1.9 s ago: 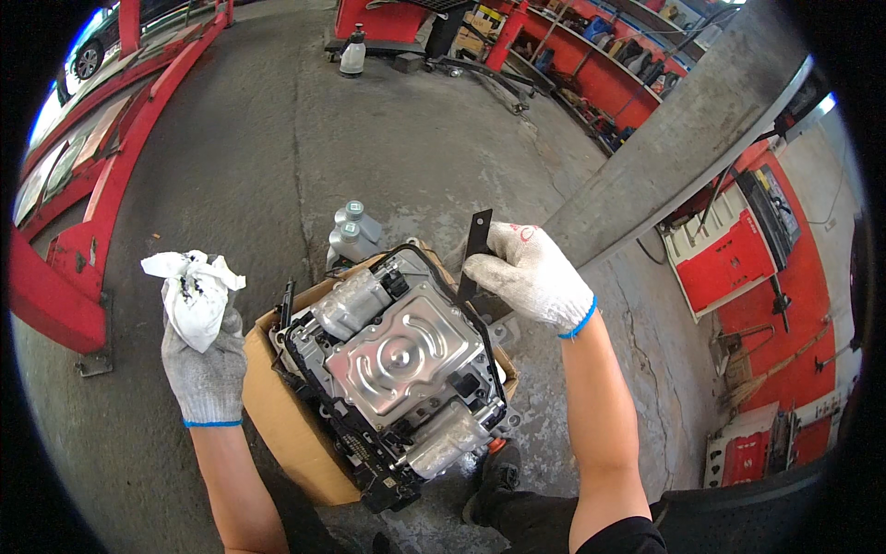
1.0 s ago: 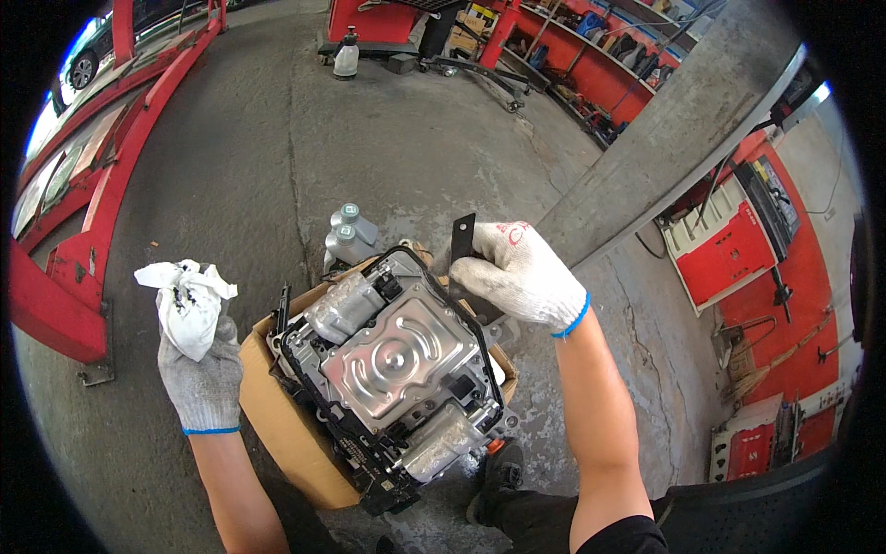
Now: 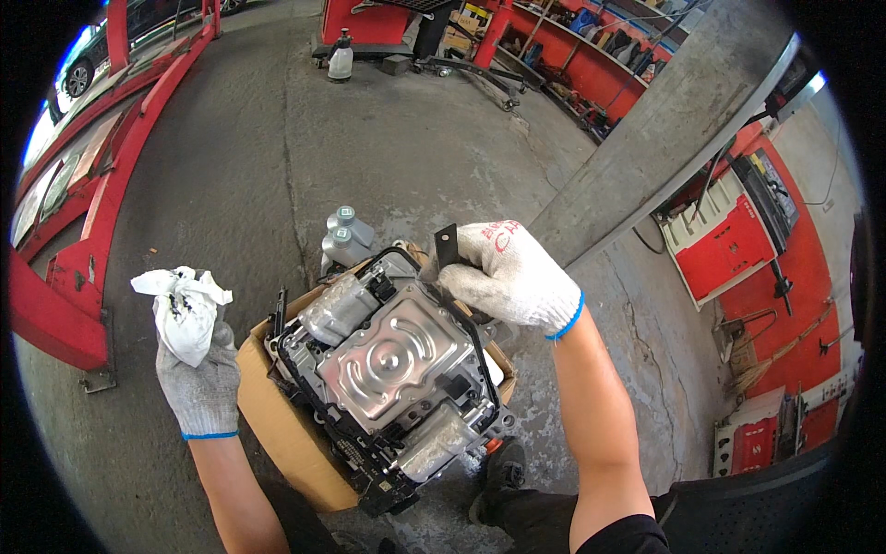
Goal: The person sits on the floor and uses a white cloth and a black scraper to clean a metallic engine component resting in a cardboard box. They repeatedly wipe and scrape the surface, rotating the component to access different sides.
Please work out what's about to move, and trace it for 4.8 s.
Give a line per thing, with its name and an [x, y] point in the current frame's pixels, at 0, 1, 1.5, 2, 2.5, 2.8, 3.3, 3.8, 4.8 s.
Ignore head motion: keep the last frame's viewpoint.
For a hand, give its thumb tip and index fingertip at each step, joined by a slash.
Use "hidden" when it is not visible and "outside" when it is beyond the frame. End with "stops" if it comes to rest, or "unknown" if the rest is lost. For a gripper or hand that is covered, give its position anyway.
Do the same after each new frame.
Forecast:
black scraper blade: [448, 263] [469, 278] [459, 275] [466, 272] [464, 278] [463, 283] [472, 271] [473, 271] [448, 302]
right hand: [450, 280]/[440, 273] [471, 300]/[452, 297] [463, 297]/[446, 294] [463, 293]/[447, 291] [464, 300]/[448, 298] [465, 305]/[450, 301] [466, 291]/[450, 287] [469, 289]/[451, 289] [458, 323]/[468, 304]

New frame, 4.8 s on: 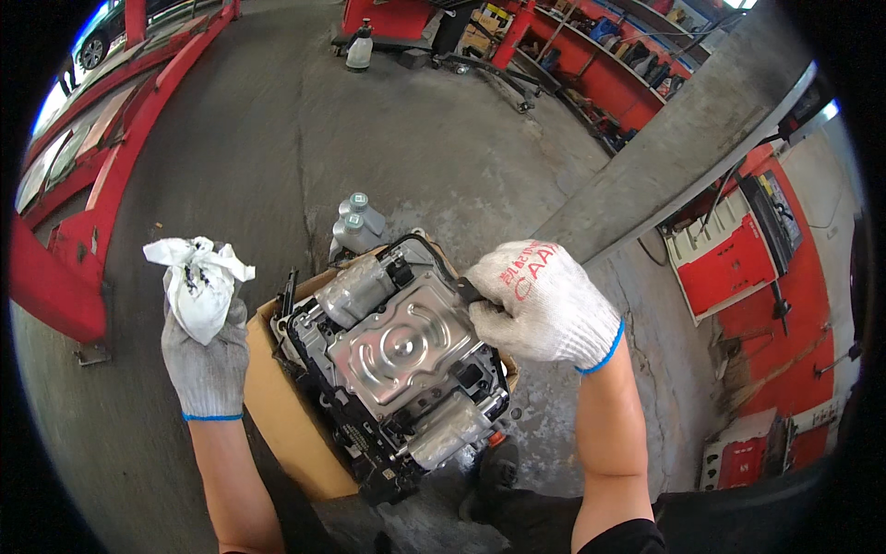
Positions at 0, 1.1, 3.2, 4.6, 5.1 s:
crumpled white cloth: [199, 284] [206, 278] [250, 280] [329, 313] [317, 369]
black scraper blade: [468, 291] [470, 254] [519, 187] [324, 363] [437, 276]
left hand: [179, 290]/[190, 257] [176, 285]/[186, 251] [218, 283]/[214, 267] [303, 366]/[310, 291] [336, 435]/[268, 372]
right hand: [477, 312]/[487, 294] [470, 271]/[470, 251] [505, 193]/[501, 186] [368, 441]/[330, 438] [571, 386]/[578, 381]

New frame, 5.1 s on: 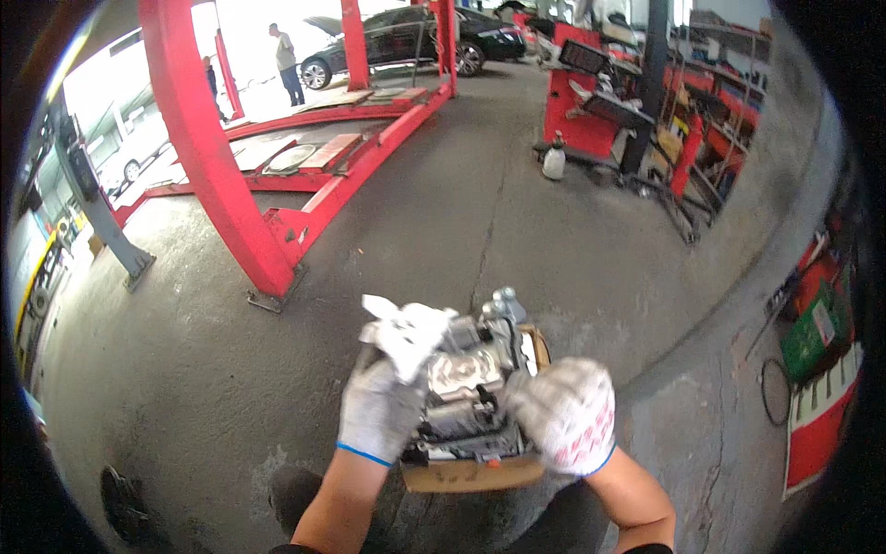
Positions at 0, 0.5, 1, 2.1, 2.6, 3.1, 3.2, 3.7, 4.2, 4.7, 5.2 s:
crumpled white cloth: [407, 332] [316, 339] [276, 348] [307, 325] [309, 324] [313, 324] stops
black scraper blade: [496, 336] [554, 335] [535, 326] [524, 322] [527, 328] [527, 338] [526, 339] [528, 343] [530, 351] stops
left hand: [397, 358]/[389, 326] [319, 366]/[304, 332] [277, 368]/[269, 340] [301, 350]/[295, 321] [303, 347]/[300, 322] [305, 344]/[303, 319] stops
right hand: [517, 409]/[512, 397] [551, 336]/[549, 329] [526, 326]/[527, 319] [517, 325]/[517, 319] [521, 330]/[519, 323] [518, 342]/[517, 332] [517, 344]/[516, 333] [519, 347]/[518, 336] [519, 354]/[517, 343] [519, 356]/[517, 348] [520, 361]/[519, 351]

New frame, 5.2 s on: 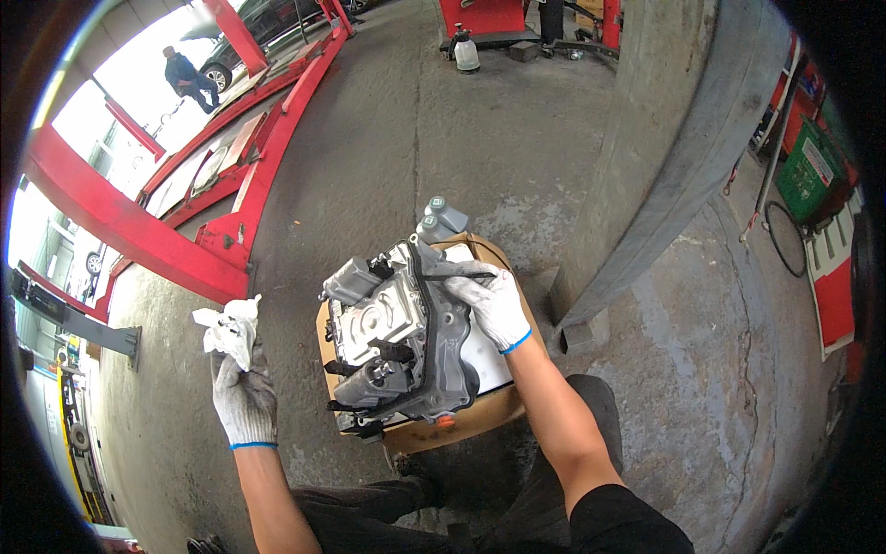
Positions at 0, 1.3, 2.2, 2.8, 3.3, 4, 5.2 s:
crumpled white cloth: [231, 328] [233, 327] [235, 328] [244, 319] [273, 330] [302, 345] [251, 372]
black scraper blade: [460, 276] [468, 293] [469, 289] [474, 289] [481, 272] hidden [466, 318]
left hand: [228, 352]/[222, 329] [234, 352]/[225, 327] [235, 352]/[228, 328] [242, 344]/[234, 318] [278, 356]/[266, 318] [300, 367]/[296, 322] [254, 389]/[241, 368]
right hand: [449, 285]/[445, 274] [458, 302]/[453, 288] [461, 302]/[447, 285] [470, 298]/[452, 285] [487, 273]/[470, 262] [336, 389]/[311, 358] [459, 328]/[454, 306]

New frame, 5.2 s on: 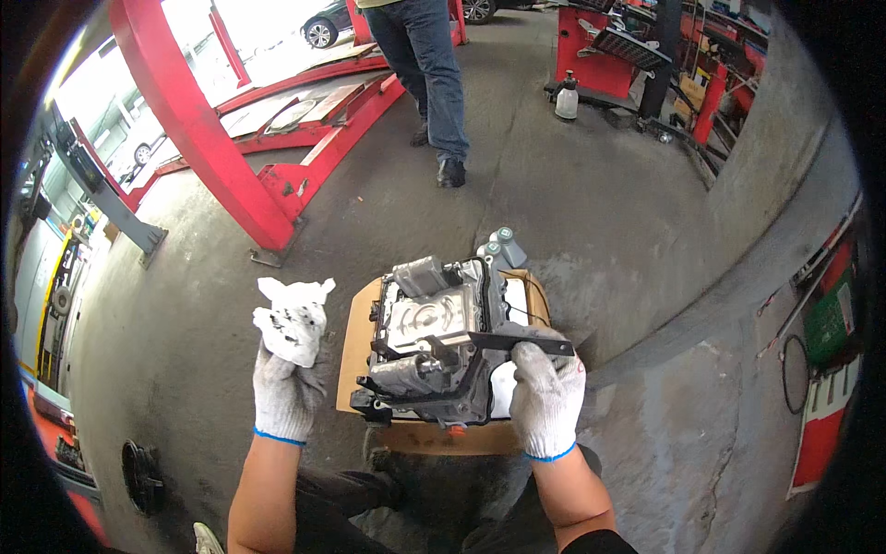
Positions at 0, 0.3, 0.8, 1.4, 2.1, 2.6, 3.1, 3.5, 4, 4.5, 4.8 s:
crumpled white cloth: [292, 319] [274, 303] [289, 251] [308, 254] [317, 249] [322, 249] [325, 247] stops
black scraper blade: [522, 343] [573, 311] [580, 341] [536, 340] [521, 337] [521, 344] [522, 351] [522, 355] [520, 358] [517, 369] [518, 375]
left hand: [290, 335]/[281, 311] [280, 327]/[271, 304] [291, 265]/[291, 250] [309, 266]/[311, 255] [320, 265]/[316, 254] [324, 263]/[321, 253] [326, 262]/[325, 252] stops
right hand: [515, 350]/[515, 330] [566, 315]/[565, 304] [575, 343]/[573, 329] [529, 340]/[528, 323] [510, 338]/[513, 325] [510, 348]/[511, 335] [509, 355]/[508, 337] [508, 357]/[508, 337] [505, 360]/[506, 343] [501, 371]/[503, 353] [501, 378]/[501, 360]

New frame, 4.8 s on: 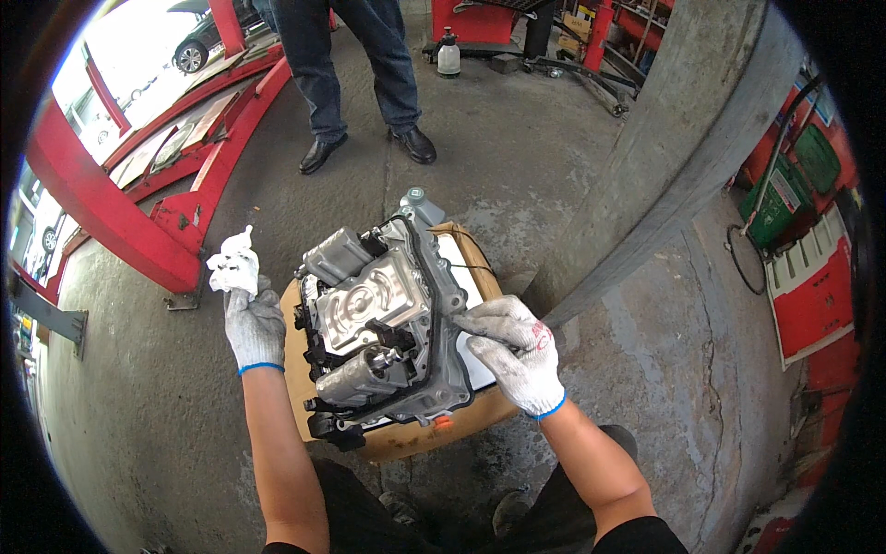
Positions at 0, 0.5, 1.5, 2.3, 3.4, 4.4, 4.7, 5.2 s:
crumpled white cloth: [234, 265] [236, 263] [240, 262] [238, 265] [325, 296] [246, 291] [201, 261] [214, 256]
black scraper blade: [489, 337] [488, 356] [493, 375] [516, 337] [474, 369] [516, 316] [525, 304] [487, 302]
left hand: [239, 281]/[235, 268] [240, 277]/[238, 267] [245, 275]/[244, 264] [242, 278]/[240, 266] [305, 317]/[322, 288] [241, 307]/[252, 279] [200, 281]/[202, 264] [214, 279]/[212, 259]
right hand: [471, 346]/[464, 326] [466, 365]/[459, 339] [473, 385]/[464, 360] [508, 342]/[503, 323] [479, 394]/[467, 352] [456, 398]/[445, 355] [505, 304]/[499, 285] [475, 306]/[472, 291]

